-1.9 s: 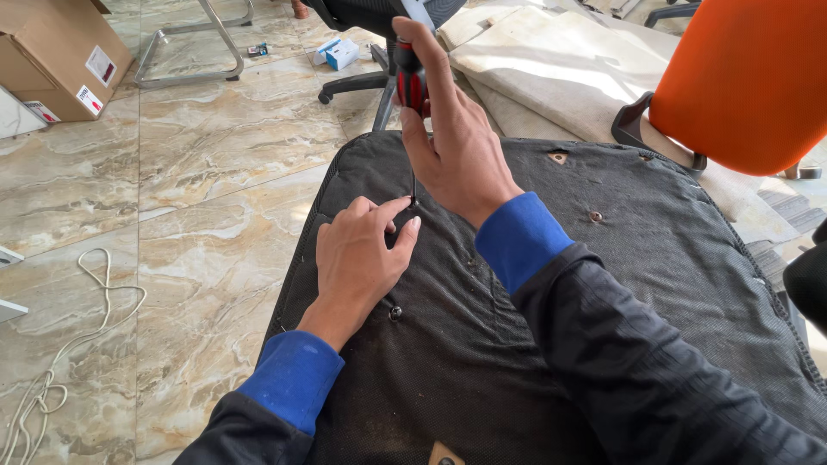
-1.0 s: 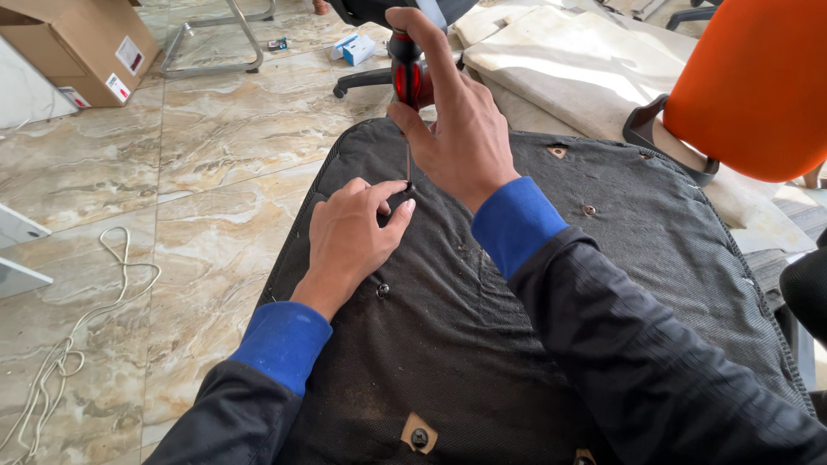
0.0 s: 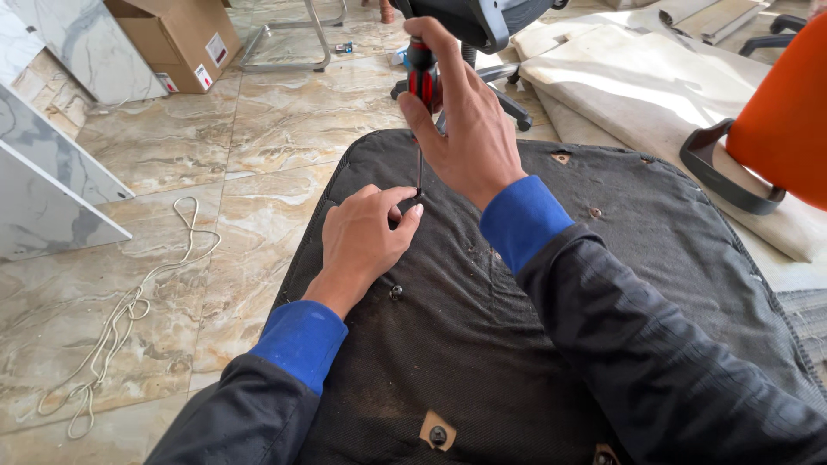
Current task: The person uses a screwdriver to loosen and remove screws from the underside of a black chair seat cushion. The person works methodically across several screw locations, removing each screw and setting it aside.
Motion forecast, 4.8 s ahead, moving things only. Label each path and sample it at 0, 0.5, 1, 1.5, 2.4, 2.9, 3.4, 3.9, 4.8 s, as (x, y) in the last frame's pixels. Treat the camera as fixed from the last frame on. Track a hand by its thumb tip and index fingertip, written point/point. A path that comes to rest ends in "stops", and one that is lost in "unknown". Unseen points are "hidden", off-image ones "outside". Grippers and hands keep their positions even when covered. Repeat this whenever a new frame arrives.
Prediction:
red and black screwdriver: (420, 103) (427, 118) (430, 132) (518, 124) (481, 219) (477, 217) (473, 216) (477, 212) (511, 232)
small black screw: (419, 192) (405, 196) (406, 203) (423, 211) (403, 227) (401, 226) (400, 226) (399, 222) (387, 240)
left hand: (418, 208)/(413, 193) (410, 211)/(408, 197) (412, 220)/(411, 200) (418, 228)/(416, 208) (404, 243)/(395, 223) (404, 244)/(396, 225) (402, 246)/(395, 224) (403, 242)/(393, 221) (391, 260)/(382, 239)
right hand: (402, 104)/(423, 30) (420, 107)/(441, 41) (409, 131)/(439, 48) (522, 93)/(592, 48) (471, 194)/(473, 180) (468, 195)/(474, 184) (459, 197)/(475, 185) (465, 196)/(480, 183) (514, 196)/(500, 166)

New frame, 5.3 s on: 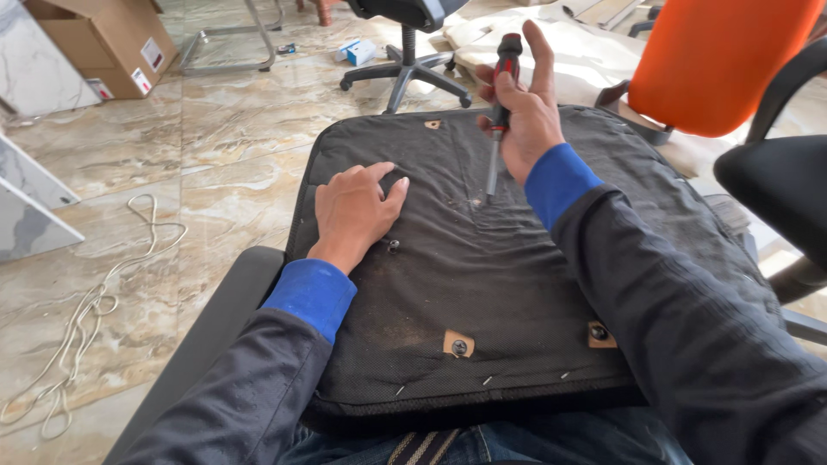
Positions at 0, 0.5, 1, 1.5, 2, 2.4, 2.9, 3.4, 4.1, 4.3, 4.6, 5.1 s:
red and black screwdriver: (500, 112) (428, 85) (412, 77) (406, 81) (400, 82) (394, 84) (380, 83) (380, 82) (377, 83) (384, 79) (388, 79) (376, 78)
left hand: (404, 182)/(388, 168) (402, 185)/(387, 172) (405, 185)/(386, 170) (406, 185)/(387, 169) (408, 181)/(391, 166) (407, 178)/(386, 164) (408, 182)/(388, 168) (414, 182)/(368, 155) (412, 194)/(379, 158) stops
right hand: (501, 74)/(535, 21) (421, 68)/(447, 10) (405, 64)/(424, 2) (396, 70)/(412, 12) (388, 76)/(394, 11) (382, 81)/(388, 19) (359, 70)/(358, 4) (358, 80)/outside (367, 88)/(356, 14) (370, 64)/outside (373, 68)/outside (371, 75)/outside

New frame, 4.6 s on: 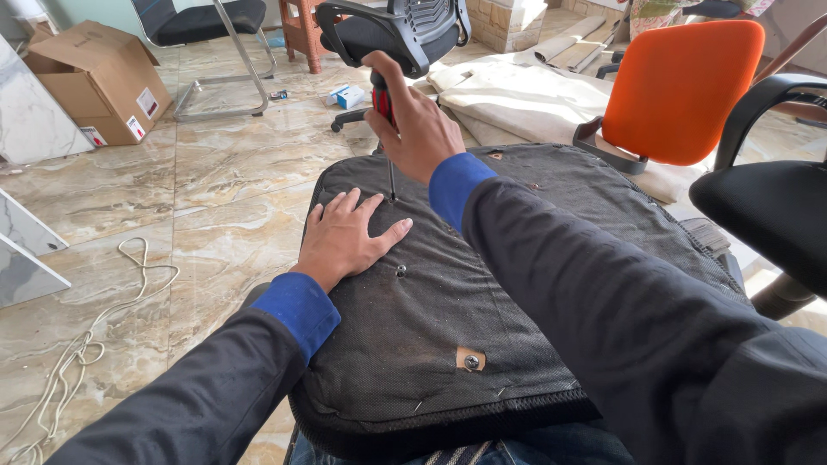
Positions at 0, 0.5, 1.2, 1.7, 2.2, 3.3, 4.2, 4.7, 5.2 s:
right hand: (371, 116)/(371, 58) (369, 122)/(354, 56) (362, 133)/(366, 69) (371, 116)/(372, 57) (371, 126)/(362, 67) (376, 115)/(368, 44) (373, 127)/(373, 60) (365, 113)/(369, 62) (374, 114)/(369, 62)

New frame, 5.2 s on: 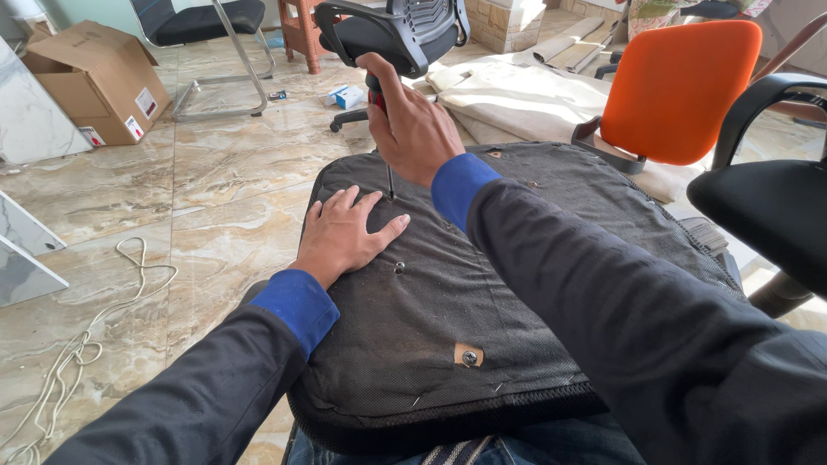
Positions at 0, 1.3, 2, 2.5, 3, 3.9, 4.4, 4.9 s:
right hand: (371, 111)/(365, 58) (366, 110)/(364, 55) (384, 95)/(390, 51) (375, 116)/(377, 58) (375, 118)/(380, 60) (366, 111)/(369, 57) (382, 104)/(388, 49) (378, 114)/(381, 53)

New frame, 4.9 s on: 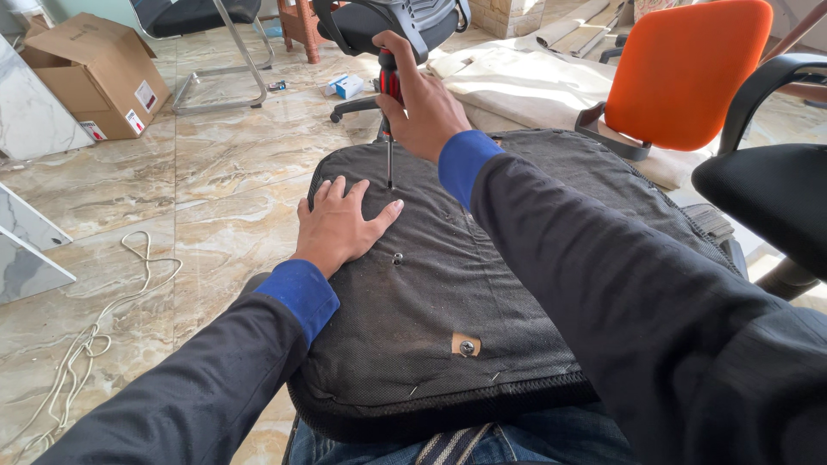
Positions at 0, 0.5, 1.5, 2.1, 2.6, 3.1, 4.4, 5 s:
left hand: (399, 206)/(363, 182) (398, 207)/(382, 187) (397, 205)/(382, 181) (397, 205)/(383, 182) (395, 207)/(379, 183) (395, 205)/(369, 182) stops
right hand: (377, 100)/(379, 36) (360, 102)/(364, 48) (359, 86)/(349, 17) (357, 105)/(357, 43) (367, 89)/(368, 28) (380, 103)/(380, 37) (370, 108)/(363, 46) (362, 95)/(356, 28)

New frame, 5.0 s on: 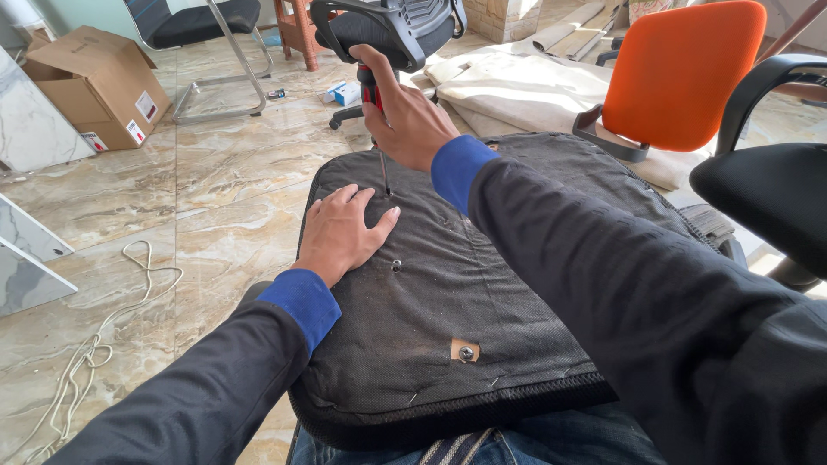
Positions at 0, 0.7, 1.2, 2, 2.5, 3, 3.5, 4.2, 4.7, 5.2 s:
red and black screwdriver: (375, 121) (376, 122) (378, 122) (368, 118) (378, 122) (376, 124) (385, 121) (390, 120) (404, 122) (406, 123)
right hand: (361, 106)/(354, 41) (354, 106)/(356, 60) (371, 108)/(358, 46) (353, 105)/(348, 50) (362, 107)/(363, 51) (356, 110)/(361, 66) (368, 87)/(367, 51) (377, 105)/(383, 63) (382, 114)/(410, 81) (390, 123)/(402, 128)

